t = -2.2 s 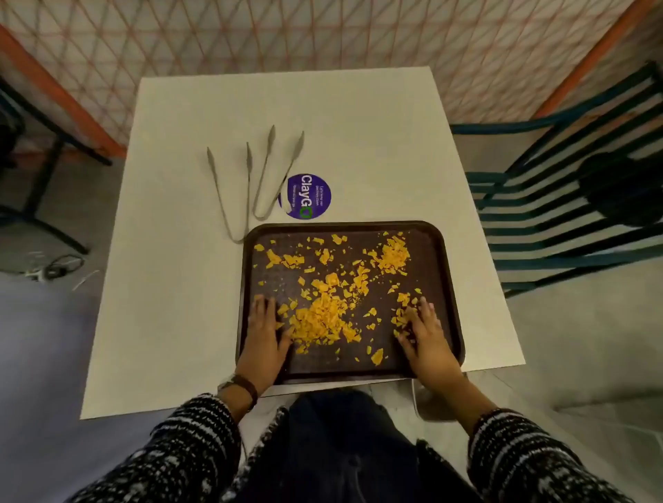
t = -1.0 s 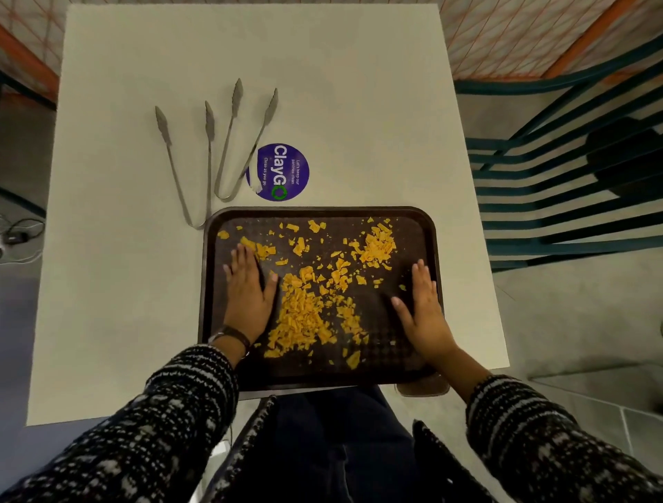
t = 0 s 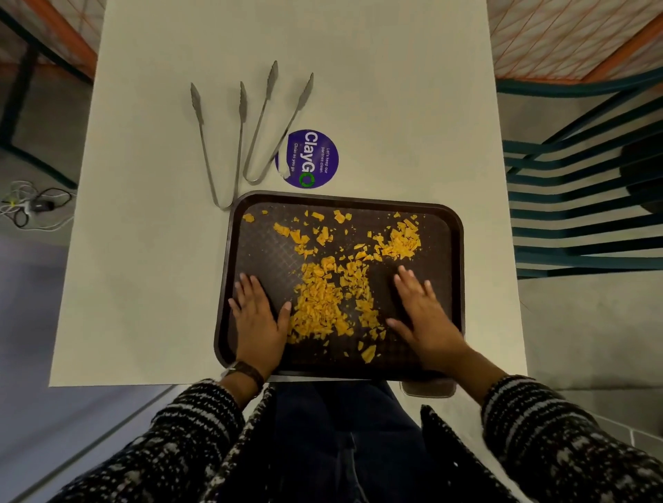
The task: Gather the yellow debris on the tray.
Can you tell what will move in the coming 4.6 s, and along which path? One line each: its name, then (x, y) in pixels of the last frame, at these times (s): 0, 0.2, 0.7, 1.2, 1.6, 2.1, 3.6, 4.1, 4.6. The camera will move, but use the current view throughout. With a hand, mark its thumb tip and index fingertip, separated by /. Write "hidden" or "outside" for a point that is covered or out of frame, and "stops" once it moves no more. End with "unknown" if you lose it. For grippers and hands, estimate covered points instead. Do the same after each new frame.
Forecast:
yellow chip crumbs, large handful: (326, 296) (335, 293) (332, 295) (336, 297) (337, 294) (339, 292) (334, 293) (337, 289) (331, 290)
left hand: (289, 300)/(251, 277) (309, 291)/(274, 269) (307, 324)/(281, 272) (324, 339)/(313, 265) (331, 354)/(317, 275) (335, 319)/(305, 262) (298, 281)/(273, 250) (327, 283)/(309, 248) (278, 231)/(254, 202)
right hand: (387, 318)/(395, 274) (415, 335)/(416, 295) (373, 317)/(377, 263) (365, 360)/(377, 293) (348, 349)/(363, 284) (345, 325)/(389, 282) (380, 290)/(400, 260) (355, 291)/(365, 255) (351, 266)/(372, 234)

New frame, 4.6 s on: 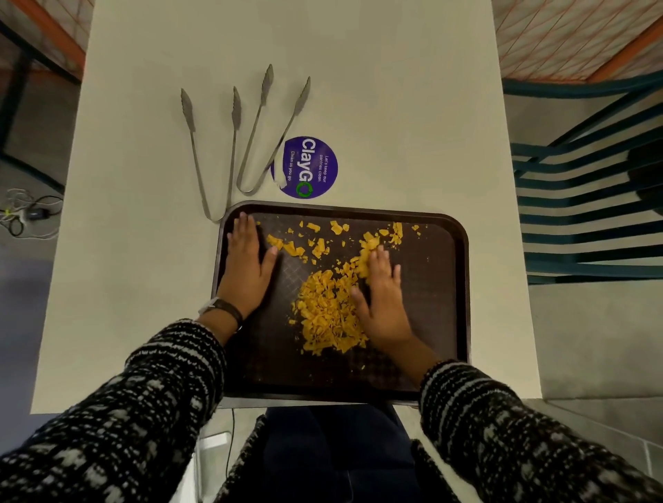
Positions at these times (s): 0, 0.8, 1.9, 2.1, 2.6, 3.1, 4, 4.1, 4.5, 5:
yellow chip crumbs, large handful: (330, 308) (330, 299) (336, 310) (333, 300) (332, 300) (332, 298) (327, 300) (331, 299) (336, 295) (329, 299)
left hand: (274, 245)/(249, 214) (315, 256)/(304, 219) (325, 285)/(313, 248) (306, 275)/(296, 240) (305, 254)/(282, 223) (300, 243)/(286, 211) (275, 289)/(256, 259) (292, 289)/(272, 260) (315, 285)/(297, 256) (294, 375)/(278, 284)
right hand: (352, 284)/(374, 248) (342, 278)/(349, 240) (323, 268)/(316, 239) (347, 258)/(342, 237) (361, 255)/(380, 225) (386, 247)/(396, 223) (355, 266)/(350, 244) (388, 282)/(386, 260) (362, 292)/(378, 270) (363, 376)/(368, 296)

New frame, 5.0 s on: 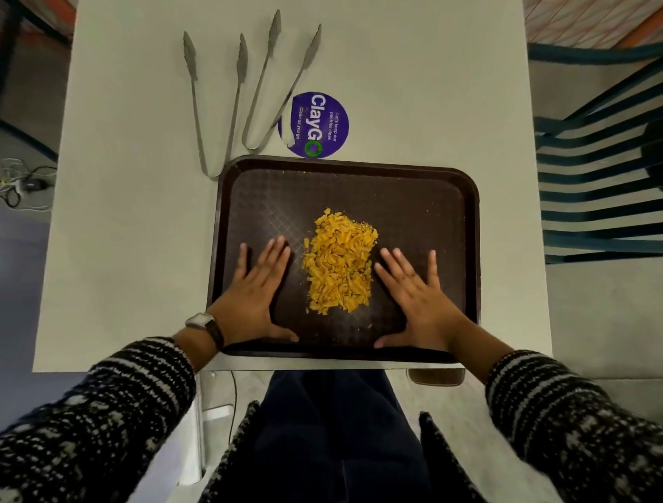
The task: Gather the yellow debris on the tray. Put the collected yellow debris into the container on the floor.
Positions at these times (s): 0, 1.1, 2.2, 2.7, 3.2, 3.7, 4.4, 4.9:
yellow chip crumbs, large handful: (339, 261) (338, 258) (342, 239) (339, 245) (347, 227) (402, 249) (448, 363) (420, 343)
left hand: (302, 336)/(285, 244) (331, 303)/(321, 213) (348, 250)/(329, 216) (333, 236)/(332, 219) (340, 219)/(352, 208) (450, 288)/(461, 270) (511, 414)/(519, 404) (442, 360)/(452, 362)
right hand: (372, 340)/(379, 259) (333, 305)/(368, 239) (337, 253)/(366, 227) (353, 233)/(341, 219) (377, 223)/(361, 209) (482, 288)/(473, 276) (525, 410)/(518, 402) (467, 365)/(464, 367)

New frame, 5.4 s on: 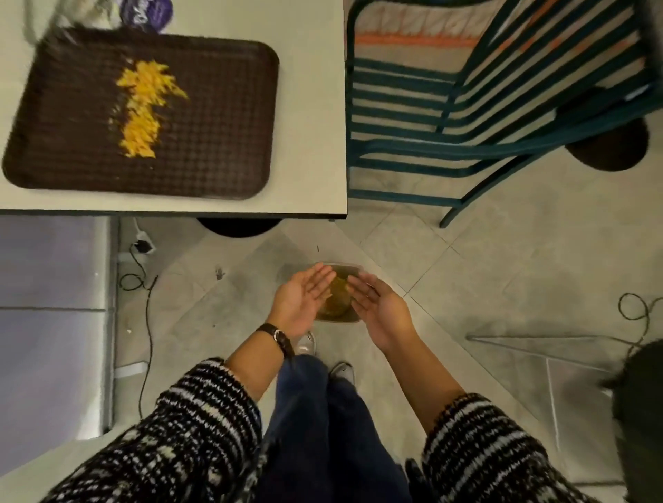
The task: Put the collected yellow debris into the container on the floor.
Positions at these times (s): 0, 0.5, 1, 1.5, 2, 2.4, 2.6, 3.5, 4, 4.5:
yellow chip crumbs, small handful: (144, 104) (144, 104) (144, 104) (151, 121) (157, 147) (151, 145) (159, 152) (147, 119) (145, 125) (149, 104)
left hand: (310, 272)/(324, 265) (200, 194)/(226, 176) (52, 77)/(87, 74) (60, 75)/(81, 74) (71, 99)/(88, 96) (97, 84)/(111, 77) (123, 98)/(133, 84) (146, 120)/(130, 84) (150, 121)/(133, 70) (134, 85)/(144, 73)
right hand: (369, 279)/(355, 273) (298, 205)/(281, 198) (157, 86)/(150, 89) (103, 38)/(108, 48) (113, 94)/(117, 93) (123, 138)/(158, 95) (122, 177)/(178, 125) (106, 88)/(139, 84) (133, 87)/(129, 88) (150, 99)/(144, 101)

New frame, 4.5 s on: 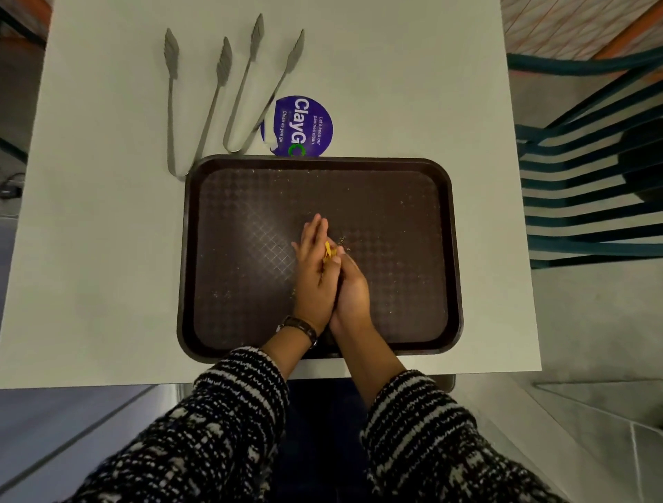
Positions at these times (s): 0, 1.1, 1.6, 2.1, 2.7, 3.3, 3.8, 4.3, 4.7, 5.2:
yellow chip crumbs, small handful: (330, 255) (465, 334) (494, 409) (425, 358) (409, 354) stops
left hand: (333, 252)/(324, 219) (501, 365)/(501, 327) (567, 458)/(555, 431) (446, 357)/(441, 361) (454, 365)/(449, 368) (453, 373)/(449, 379) (497, 396)/(500, 396) (481, 401)/(478, 366) (295, 294)/(303, 273) (261, 275)/(268, 255)
right hand: (335, 253)/(317, 244) (577, 408)/(527, 378) (559, 455)/(534, 436) (456, 372)/(444, 370) (489, 377)/(471, 370) (477, 393)/(453, 392) (533, 412)/(506, 403) (536, 406)/(497, 373) (348, 338)/(372, 277) (302, 311)/(326, 234)

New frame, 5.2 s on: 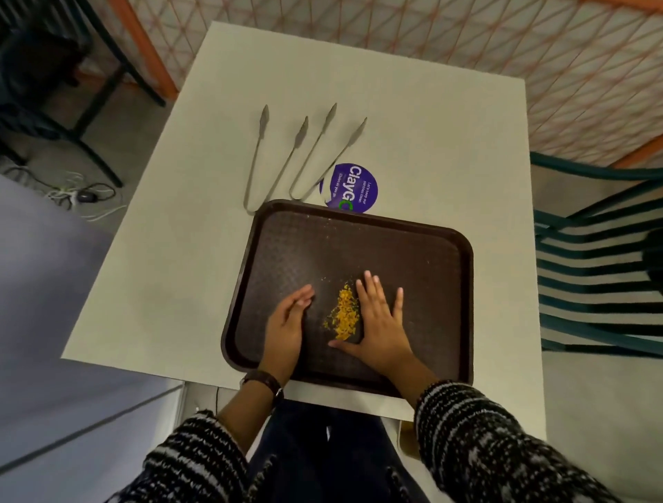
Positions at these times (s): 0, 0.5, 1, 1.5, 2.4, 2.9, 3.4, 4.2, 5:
yellow chip crumbs, pinch: (345, 312) (352, 305) (356, 307) (346, 304) (437, 376) (502, 487) (444, 434) hidden hidden
left hand: (304, 301)/(312, 286) (359, 325)/(336, 279) (331, 318)/(331, 278) (315, 310)/(325, 279) (405, 377)/(420, 352) outside/(485, 476) (451, 455)/(447, 435) (460, 437)/(454, 429) outside
right hand: (330, 340)/(361, 277) (382, 315)/(400, 291) (349, 318)/(368, 285) (357, 326)/(343, 309) (447, 383)/(440, 369) (519, 501)/(500, 482) (455, 438)/(447, 433) (463, 419)/(437, 419) outside

